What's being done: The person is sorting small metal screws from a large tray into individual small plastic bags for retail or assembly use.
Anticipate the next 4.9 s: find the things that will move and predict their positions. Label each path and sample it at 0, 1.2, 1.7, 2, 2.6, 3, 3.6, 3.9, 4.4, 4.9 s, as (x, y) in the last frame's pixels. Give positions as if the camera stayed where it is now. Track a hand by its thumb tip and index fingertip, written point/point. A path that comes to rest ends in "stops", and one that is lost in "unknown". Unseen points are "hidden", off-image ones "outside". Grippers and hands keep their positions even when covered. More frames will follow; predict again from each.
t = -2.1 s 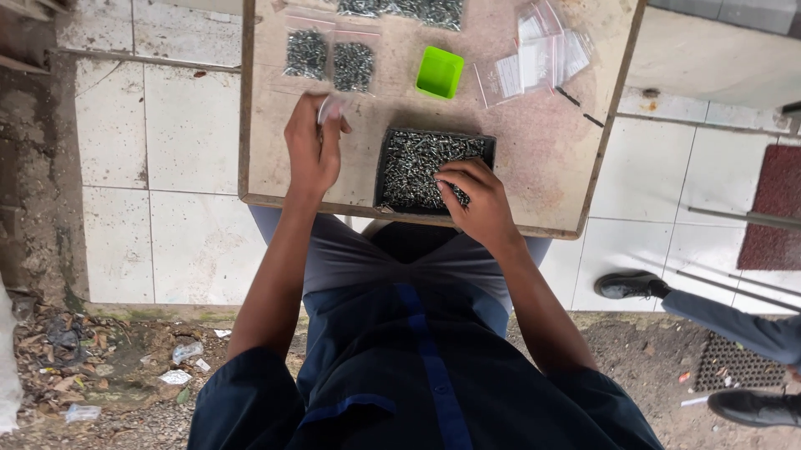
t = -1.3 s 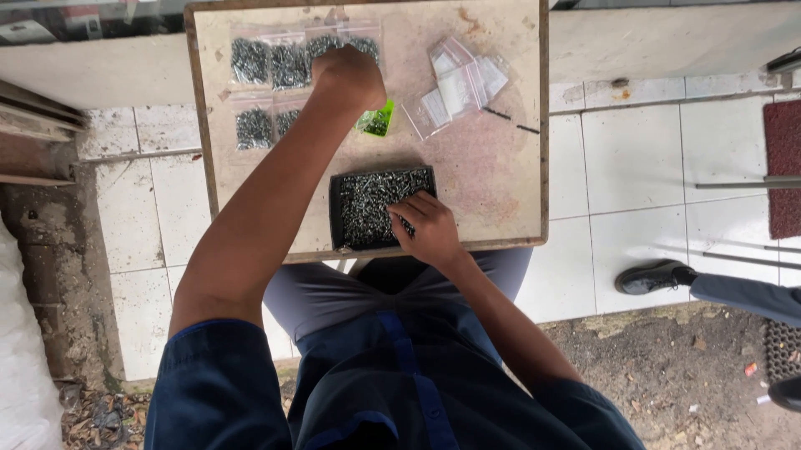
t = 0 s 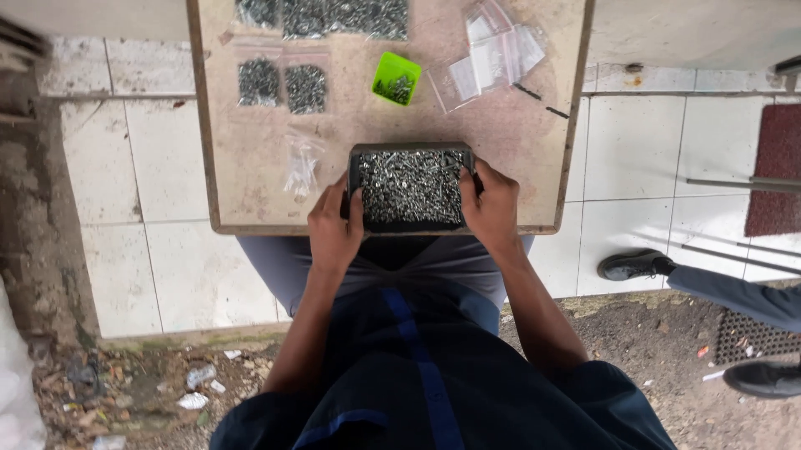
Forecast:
small green plastic cup: (396, 79) (385, 128) (386, 146) (386, 146) (385, 156) (380, 154) (380, 152) (376, 155) (374, 157) (372, 164)
black tray of screws: (411, 189) (464, 173) stops
small clear zip bag: (302, 164) (302, 164) (302, 154) (342, 129) (434, 74) stops
left hand: (355, 191)/(350, 170) (380, 154)/(380, 157) (298, 168)/(314, 160) (380, 87)/(408, 76) (388, 175)/(387, 134) (387, 171)/(383, 140) (385, 169)/(382, 133) (386, 173)/(378, 127) (384, 176)/(376, 133) (384, 179)/(375, 140)
right hand: (470, 170)/(462, 162) (530, 144)/(529, 130) (503, 165)/(492, 160) (497, 165)/(485, 160) (440, 196)/(425, 164) (431, 188)/(426, 172) (433, 188)/(424, 179) (438, 178)/(430, 168) (463, 134)/(456, 144) (405, 148)/(393, 158)

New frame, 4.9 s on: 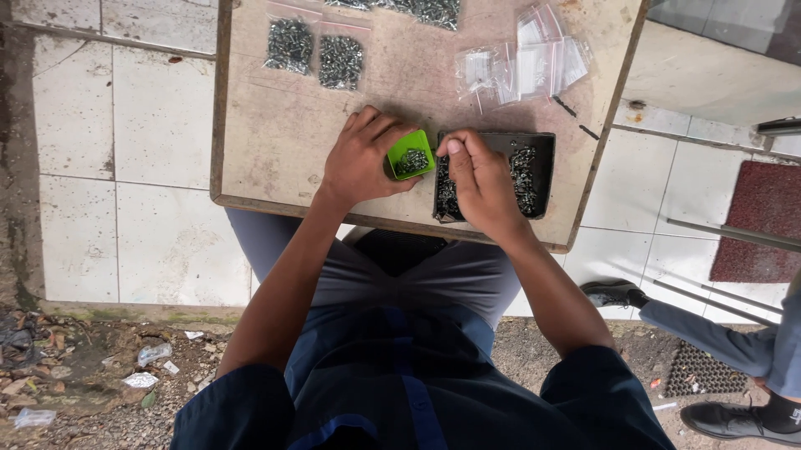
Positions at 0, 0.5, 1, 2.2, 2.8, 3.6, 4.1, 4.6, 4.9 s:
right hand: (455, 143)/(438, 152) (430, 136)/(422, 140) (418, 137)/(412, 138) (415, 133)/(417, 134) (415, 150)/(410, 141) (410, 159)/(409, 147) (414, 173)/(414, 148) (430, 156)/(425, 149) (412, 154)/(413, 143)

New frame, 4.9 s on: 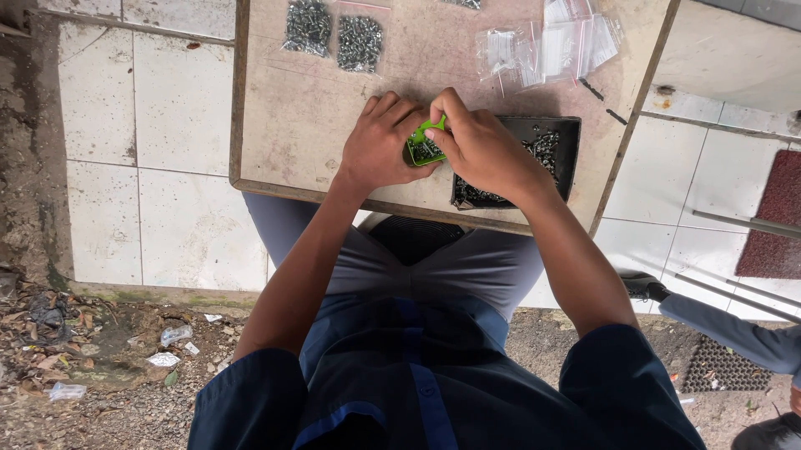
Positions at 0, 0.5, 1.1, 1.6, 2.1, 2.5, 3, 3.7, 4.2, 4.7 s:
small green plastic cup: (425, 144) (430, 141) (444, 153) (450, 157) (429, 142) (425, 140) (427, 140) (423, 144) (432, 138) (432, 138)
left hand: (436, 155)/(432, 117) (438, 145)/(436, 114) (428, 152)/(429, 149) (490, 161)/(488, 118) (419, 165)/(429, 115) (421, 162)/(427, 114) (426, 162)/(424, 116) (425, 156)/(420, 115) (400, 172)/(388, 145) (365, 159)/(371, 163)
right hand: (433, 136)/(435, 125) (457, 127)/(447, 115) (520, 156)/(518, 144) (525, 144)/(535, 139) (431, 148)/(441, 127) (433, 134)/(425, 96) (440, 106)/(426, 79) (424, 116)/(416, 83) (429, 124)/(431, 75) (439, 121)/(441, 79)

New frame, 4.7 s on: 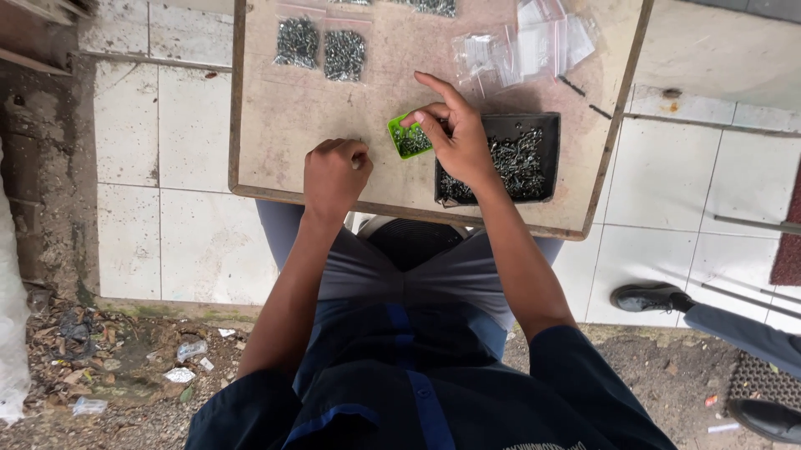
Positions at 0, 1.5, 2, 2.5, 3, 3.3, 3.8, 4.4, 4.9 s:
left hand: (355, 159)/(360, 163) (420, 131)/(418, 119) (429, 130)/(427, 132) (378, 140)/(381, 133) (392, 117)/(393, 116) (408, 113)/(402, 128) (434, 131)/(429, 121) (398, 115)/(402, 107) (419, 155)/(421, 106)
right hand: (415, 114)/(414, 75) (440, 104)/(425, 71) (432, 109)/(417, 74) (430, 115)/(419, 69) (432, 128)/(415, 75) (435, 133)/(415, 76) (433, 140)/(419, 69) (452, 103)/(433, 79) (448, 94)/(427, 80)

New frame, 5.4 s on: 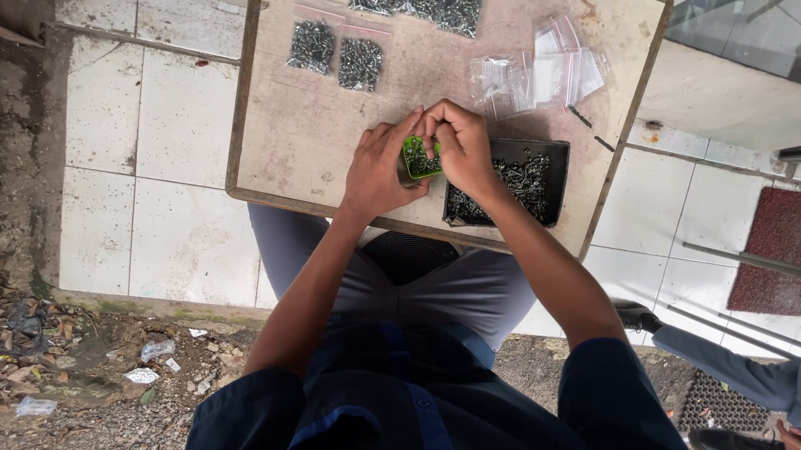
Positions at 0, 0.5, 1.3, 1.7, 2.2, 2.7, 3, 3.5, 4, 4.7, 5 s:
left hand: (423, 178)/(418, 109) (423, 179)/(421, 114) (423, 176)/(423, 124) (425, 177)/(418, 127) (424, 177)/(419, 122) (422, 178)/(418, 116) (422, 178)/(418, 115) (428, 177)/(418, 120) (433, 162)/(433, 152) (426, 150)/(425, 150) (427, 150)/(424, 143)
right hand: (436, 122)/(427, 138) (440, 128)/(434, 144) (445, 121)/(439, 122) (442, 127)/(442, 122) (444, 130)/(451, 117) (441, 138)/(436, 114) (442, 139)/(431, 112) (444, 138)/(435, 97) (440, 133)/(440, 85) (428, 139)/(428, 89) (431, 137)/(461, 73)

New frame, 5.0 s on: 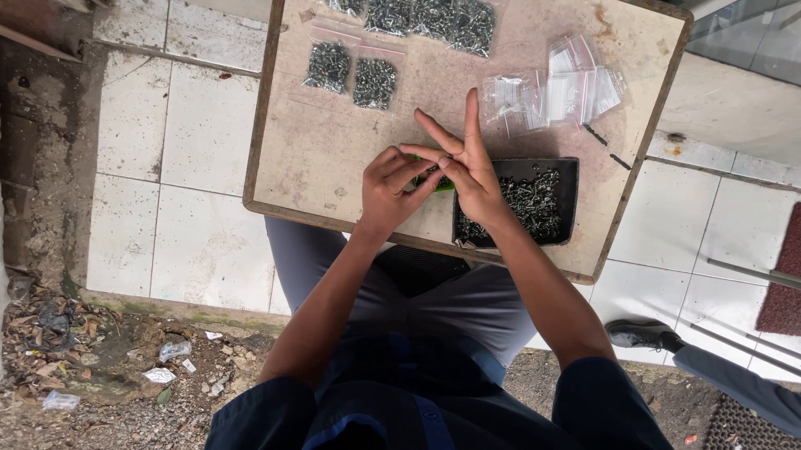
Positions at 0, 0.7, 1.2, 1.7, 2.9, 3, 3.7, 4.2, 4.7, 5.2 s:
left hand: (439, 168)/(436, 162) (445, 170)/(444, 166) (422, 172)/(421, 164) (421, 170)/(420, 155) (422, 173)/(413, 166) (434, 179)/(423, 169) (449, 220)/(452, 160) (441, 201)/(445, 160) stops
right hand: (442, 157)/(473, 96) (437, 168)/(473, 99) (447, 170)/(465, 101) (446, 187)/(445, 116) (496, 148)/(515, 92) (519, 153)/(531, 106) (501, 209)/(499, 197) (502, 197)/(499, 195) (481, 224)/(473, 214) (507, 215)/(507, 198)

